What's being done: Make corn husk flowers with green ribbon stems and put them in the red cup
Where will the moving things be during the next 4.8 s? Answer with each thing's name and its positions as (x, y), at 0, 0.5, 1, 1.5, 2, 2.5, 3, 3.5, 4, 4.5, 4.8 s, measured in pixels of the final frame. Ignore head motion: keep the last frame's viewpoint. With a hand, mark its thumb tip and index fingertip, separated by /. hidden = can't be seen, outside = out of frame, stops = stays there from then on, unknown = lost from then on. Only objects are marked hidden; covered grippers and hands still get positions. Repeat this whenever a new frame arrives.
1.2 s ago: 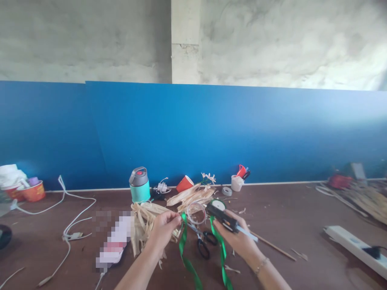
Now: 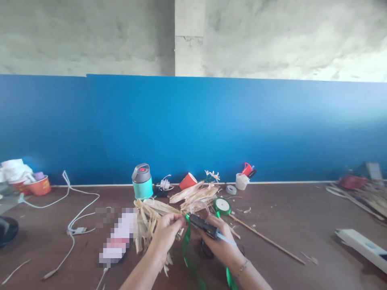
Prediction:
black hot glue gun: (204, 226) (204, 226) (205, 226) (205, 226) (204, 226) (204, 226) (205, 225) (205, 228) (203, 229) (246, 230) (251, 232)
right hand: (201, 226)/(205, 236) (201, 225)/(208, 236) (201, 225)/(209, 235) (203, 228)/(207, 237) (203, 229)/(207, 237) (204, 228)/(207, 236) (203, 226)/(208, 235) (203, 231)/(203, 235) (204, 234)/(202, 235) (255, 238)/(248, 231) (261, 239)/(252, 230)

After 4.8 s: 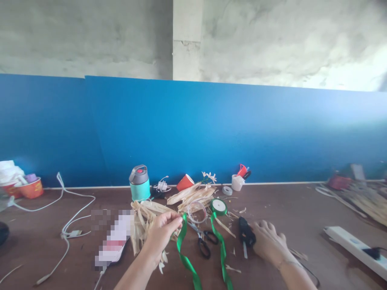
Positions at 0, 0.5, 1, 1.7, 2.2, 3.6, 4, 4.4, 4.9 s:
black hot glue gun: (247, 232) (252, 238) stops
corn husk flower sprig with green stem: (166, 236) (165, 235) (158, 232) (156, 233) (159, 235) (156, 229) (162, 230) (169, 240) (166, 234)
green satin ribbon: (183, 257) (189, 254) (187, 254) (219, 253) (204, 244) (218, 245) (206, 234) (195, 233) (189, 244)
left hand: (184, 217)/(183, 223) (182, 217)/(183, 223) (180, 220)/(184, 225) (182, 227)/(187, 234) (187, 232)/(191, 237) (186, 233)/(192, 238) (185, 224)/(185, 230) (186, 220)/(183, 226) (185, 221)/(185, 226)
right hand: (256, 238)/(247, 229) (188, 221)/(190, 227) (187, 226)/(188, 233) (193, 216)/(194, 221) (193, 212)/(195, 214) (201, 217)/(204, 219) (211, 211)/(211, 208) (186, 223)/(185, 217) (185, 221)/(187, 223)

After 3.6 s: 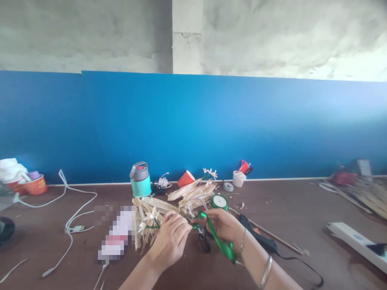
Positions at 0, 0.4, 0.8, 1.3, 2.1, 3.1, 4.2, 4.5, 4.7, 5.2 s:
corn husk flower sprig with green stem: (156, 225) (162, 226) (169, 236) (166, 230) (154, 231) stops
green satin ribbon: (218, 240) (207, 229) (195, 229) (189, 240) (192, 245) stops
left hand: (186, 228)/(192, 233) (185, 220)/(185, 226) (186, 216)/(183, 222) (185, 217)/(185, 222) (181, 220)/(187, 221) (184, 219)/(191, 217) (183, 219)/(189, 220) stops
right hand: (202, 213)/(204, 215) (212, 207)/(211, 204) (186, 219)/(185, 213) (185, 217)/(187, 219) (187, 215)/(188, 222) (188, 216)/(189, 221) (187, 216)/(188, 222) (186, 215)/(188, 223) (187, 216)/(188, 222) (187, 215)/(188, 219)

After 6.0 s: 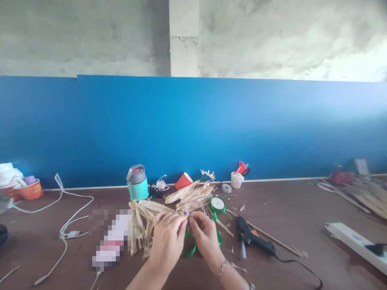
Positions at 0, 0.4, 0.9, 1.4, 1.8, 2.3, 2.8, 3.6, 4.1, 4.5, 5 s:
corn husk flower sprig with green stem: (155, 234) (154, 230) (172, 236) (166, 231) (173, 234) (176, 235) (172, 232) (180, 230) (190, 231) (200, 240) (200, 243)
green satin ribbon: (189, 251) (190, 249) (193, 239) (189, 221) (191, 215) (193, 218) (197, 225) (189, 223) (189, 225) (189, 223) (187, 221)
black-handled scissors: (200, 246) (200, 246) (200, 246) (198, 235) (198, 231) (202, 233) (221, 244) (201, 225) (195, 223) (197, 224) (193, 223)
left hand: (183, 220)/(189, 221) (184, 215)/(190, 221) (184, 207)/(189, 212) (170, 193)/(172, 201) (173, 194)/(175, 199) (174, 194)/(176, 196) (172, 192)/(171, 196) (173, 193)/(172, 193) (175, 196)/(173, 195) (184, 201)/(181, 201) (187, 201)/(184, 202)
right hand: (189, 217)/(188, 221) (189, 216)/(189, 220) (194, 212)/(195, 205) (205, 243)/(199, 245) (205, 238)/(201, 234) (213, 242)/(202, 226) (229, 264)/(209, 232) (202, 245)/(195, 226) (194, 240)/(189, 222) (190, 234)/(188, 220) (183, 231)/(182, 220)

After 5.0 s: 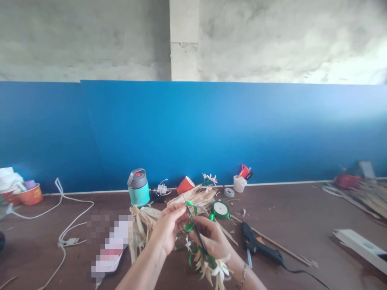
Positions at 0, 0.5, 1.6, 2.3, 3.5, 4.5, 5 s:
corn husk flower sprig with green stem: (204, 251) (204, 253) (201, 254) (200, 254) (190, 257) stops
green satin ribbon: (190, 228) (191, 228) (190, 230) (190, 229) (191, 233) (188, 234) (200, 266)
left hand: (189, 206)/(186, 208) (190, 207)/(187, 209) (188, 208)/(187, 210) (188, 210)/(188, 212) (189, 213)/(188, 214) (190, 215)/(188, 217) (185, 208)/(182, 209)
right hand: (186, 239)/(184, 227) (188, 236)/(183, 223) (191, 235)/(188, 235) (190, 236)/(185, 227) (191, 238)/(184, 226) (188, 241)/(185, 228) (201, 232)/(203, 225)

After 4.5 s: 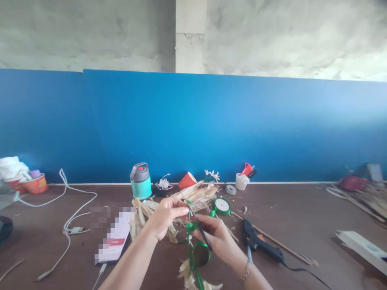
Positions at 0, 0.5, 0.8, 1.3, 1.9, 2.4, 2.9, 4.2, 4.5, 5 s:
corn husk flower sprig with green stem: (191, 252) (190, 250) (190, 252) (189, 264) (186, 191) (168, 198) (170, 200) (172, 202) (174, 202) (179, 198)
green satin ribbon: (192, 230) (203, 261) stops
left hand: (192, 210)/(190, 212) (188, 204)/(184, 204) (189, 208)/(186, 209) (189, 226)/(191, 226) (191, 217)/(191, 212) (189, 214)/(190, 213) (181, 210)/(185, 206) (175, 206)/(179, 206) (176, 206)/(179, 210) (181, 210)/(184, 217)
right hand: (190, 236)/(186, 222) (202, 227)/(204, 220) (202, 234)/(204, 228) (201, 221)/(191, 210) (195, 219)/(192, 225) (189, 227)/(187, 234) (188, 228)/(186, 233) (184, 238)/(177, 241) (187, 236)/(183, 245) (184, 236)/(180, 245)

